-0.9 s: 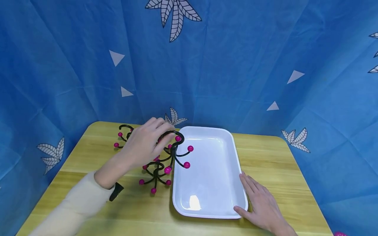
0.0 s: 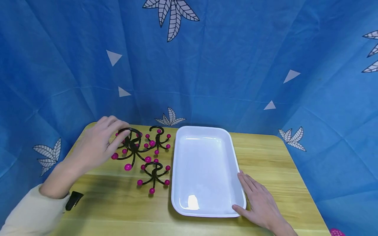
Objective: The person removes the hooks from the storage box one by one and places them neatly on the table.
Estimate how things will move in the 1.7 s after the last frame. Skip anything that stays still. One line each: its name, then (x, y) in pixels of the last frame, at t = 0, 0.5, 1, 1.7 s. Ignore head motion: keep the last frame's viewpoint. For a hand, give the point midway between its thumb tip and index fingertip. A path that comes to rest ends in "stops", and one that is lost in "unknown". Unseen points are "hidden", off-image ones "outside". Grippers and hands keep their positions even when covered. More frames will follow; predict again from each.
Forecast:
black multi-prong hook with pink ball tips: (134, 149) (117, 157) (114, 167) (116, 171)
left hand: (132, 131) (114, 140) (113, 153) (114, 159)

